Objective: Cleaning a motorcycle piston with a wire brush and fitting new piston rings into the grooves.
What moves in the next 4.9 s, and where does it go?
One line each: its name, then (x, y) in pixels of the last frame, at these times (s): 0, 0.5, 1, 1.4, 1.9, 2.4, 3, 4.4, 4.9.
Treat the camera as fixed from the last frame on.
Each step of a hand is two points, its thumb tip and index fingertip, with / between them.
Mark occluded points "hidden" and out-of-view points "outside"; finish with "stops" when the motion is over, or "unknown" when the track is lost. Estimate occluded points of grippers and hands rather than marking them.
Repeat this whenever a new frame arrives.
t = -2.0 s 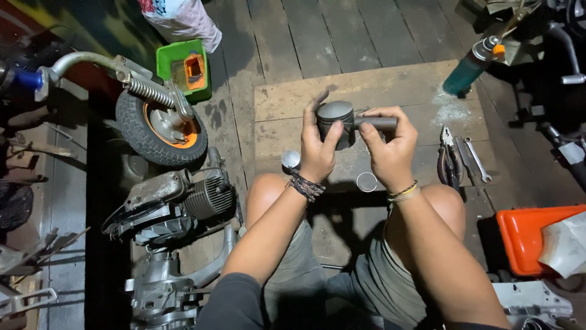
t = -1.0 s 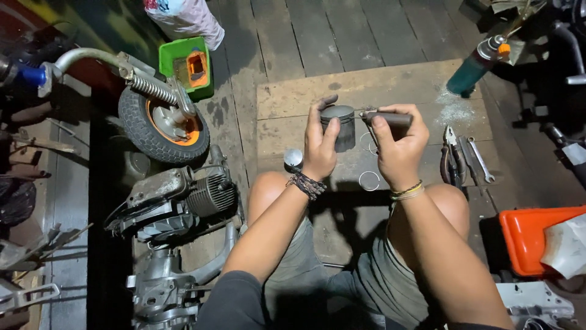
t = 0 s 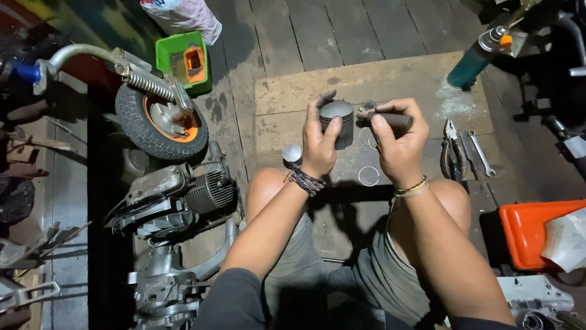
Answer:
dark-handled scraper tool: (386, 120) (390, 121) (388, 123) (388, 122) (384, 124) (388, 121) (386, 120) (370, 127) (374, 123)
left hand: (337, 116)/(332, 93) (343, 119)/(334, 93) (353, 122)/(331, 86) (348, 119)/(335, 88) (347, 117)/(331, 84) (339, 117)/(329, 82) (346, 118)/(332, 83) (330, 116)/(339, 93) (324, 113)/(333, 91)
right hand: (376, 113)/(382, 109) (381, 112)/(387, 110) (379, 118)/(384, 115) (382, 117)/(386, 114) (372, 119)/(377, 115) (384, 113)/(388, 109) (378, 115)/(383, 111) (356, 127)/(361, 114) (360, 122)/(364, 111)

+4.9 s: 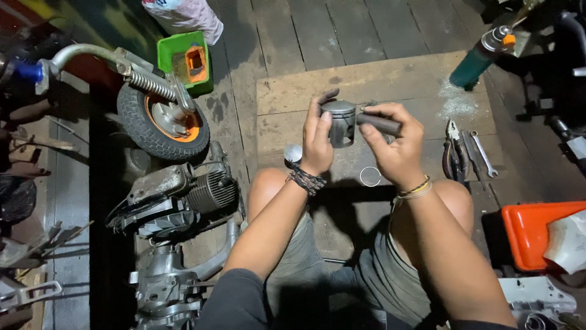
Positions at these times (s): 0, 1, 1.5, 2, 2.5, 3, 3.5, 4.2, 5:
grey metal piston: (340, 124) (339, 126) (338, 129) (340, 132) (338, 132) (338, 134) (342, 132) (337, 135) (336, 141)
dark-handled scraper tool: (377, 123) (388, 113) (388, 113) (392, 113) (394, 116) (390, 116) (393, 114) (383, 120) (381, 121)
left hand: (326, 113)/(335, 91) (324, 110)/(330, 87) (330, 113)/(332, 91) (328, 111)/(333, 92) (328, 112)/(328, 82) (335, 116)/(320, 79) (332, 113)/(327, 84) (335, 112)/(331, 92) (321, 109)/(334, 100)
right hand: (363, 122)/(367, 111) (385, 111)/(385, 104) (387, 110)/(387, 104) (391, 110)/(390, 106) (385, 112)/(383, 107) (384, 113)/(382, 107) (387, 112)/(387, 104) (375, 117)/(376, 109) (374, 120)/(373, 112)

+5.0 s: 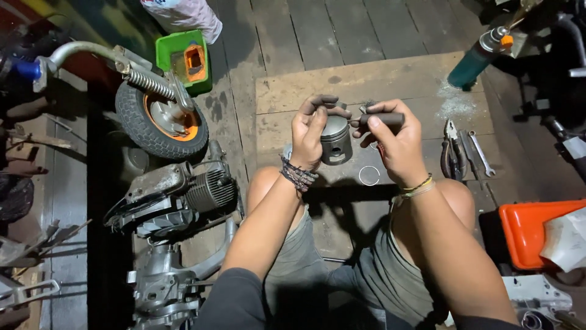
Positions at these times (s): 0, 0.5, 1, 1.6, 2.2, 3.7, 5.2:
grey metal piston: (335, 139) (333, 130) (335, 134) (351, 118) (340, 106) (340, 107) (340, 111)
dark-handled scraper tool: (380, 120) (375, 120) (371, 120) (383, 119) (359, 134) (373, 136) (373, 139)
left hand: (320, 107)/(333, 99) (309, 99)/(325, 93) (323, 112)/(322, 100) (338, 106)/(346, 92) (337, 118)/(334, 85) (337, 117)/(335, 85) (330, 113)/(334, 89)
right hand: (373, 118)/(371, 111) (366, 120)/(368, 110) (362, 115)/(360, 104) (369, 116)/(376, 95) (346, 139)/(348, 114) (362, 137)/(356, 125) (362, 140)/(356, 126)

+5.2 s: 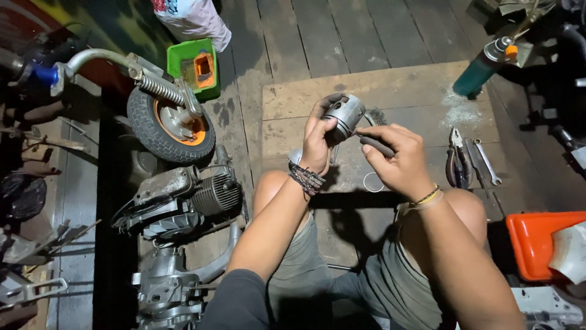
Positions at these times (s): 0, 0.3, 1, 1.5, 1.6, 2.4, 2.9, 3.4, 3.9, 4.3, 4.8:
grey metal piston: (343, 117) (343, 117) (343, 117) (345, 117) (345, 116) (344, 116) (339, 112) (341, 113) (353, 123) (354, 121) (361, 120)
left hand: (334, 119)/(338, 95) (334, 118)/(338, 94) (332, 118)/(335, 94) (337, 119)/(338, 95) (336, 118)/(337, 94) (340, 120)/(339, 94) (320, 107)/(331, 89) (323, 110)/(333, 90) (341, 122)/(353, 102) (346, 118)/(355, 100) (351, 117)/(358, 96)

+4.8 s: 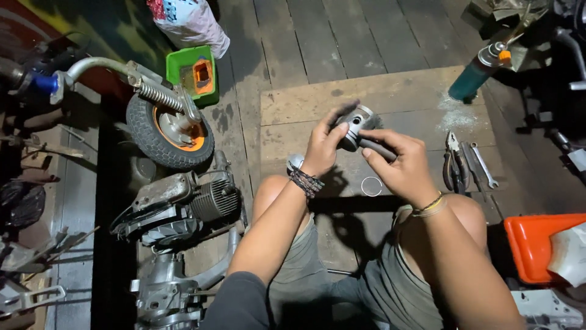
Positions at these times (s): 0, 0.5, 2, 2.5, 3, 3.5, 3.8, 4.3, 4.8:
grey metal piston: (356, 126) (349, 124) (340, 133) (340, 137) (341, 139) (344, 141) (342, 140) (346, 142) (348, 142)
dark-handled scraper tool: (376, 148) (382, 141) (383, 135) (383, 139) (386, 136) (387, 130) (385, 133) (388, 133) (391, 130)
left hand: (347, 123)/(354, 103) (335, 114)/(336, 98) (323, 117)/(333, 108) (328, 121)/(334, 110) (337, 124)/(337, 110) (338, 126)/(340, 113) (336, 126)/(337, 113) (343, 130)/(343, 113) (344, 128)/(345, 113)
right hand: (365, 150)/(358, 135) (370, 142)/(375, 125) (374, 131)/(381, 127) (373, 135)/(382, 132) (378, 131)/(386, 128) (375, 130)/(384, 121) (368, 130)/(382, 123) (373, 131)/(387, 125) (374, 129)/(387, 123)

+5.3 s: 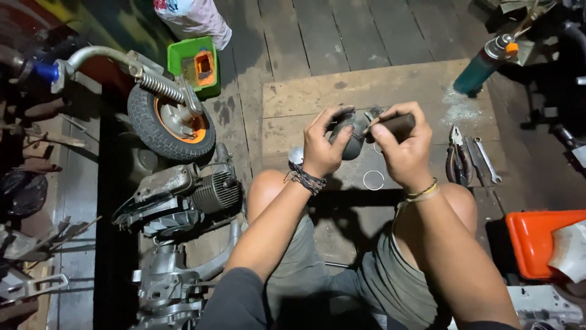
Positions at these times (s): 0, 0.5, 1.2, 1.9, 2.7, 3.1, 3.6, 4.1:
grey metal piston: (351, 136) (344, 132) (342, 128) (350, 135) (343, 134) (346, 132) (366, 132) (336, 118)
dark-handled scraper tool: (392, 126) (420, 119) (389, 126) (389, 126) (407, 119) (389, 117) (399, 120) (400, 123)
left hand: (352, 124)/(352, 107) (343, 119)/(341, 101) (325, 114)/(335, 98) (347, 129)/(351, 106) (352, 136)/(342, 106) (367, 146)/(346, 108) (381, 164)/(357, 101) (360, 143)/(322, 93)
right hand: (375, 123)/(386, 117) (405, 111)/(416, 106) (376, 126)/(385, 113) (374, 126)/(383, 113) (394, 116)/(402, 108) (384, 115)/(386, 100) (394, 113)/(388, 107) (396, 117)/(384, 105)

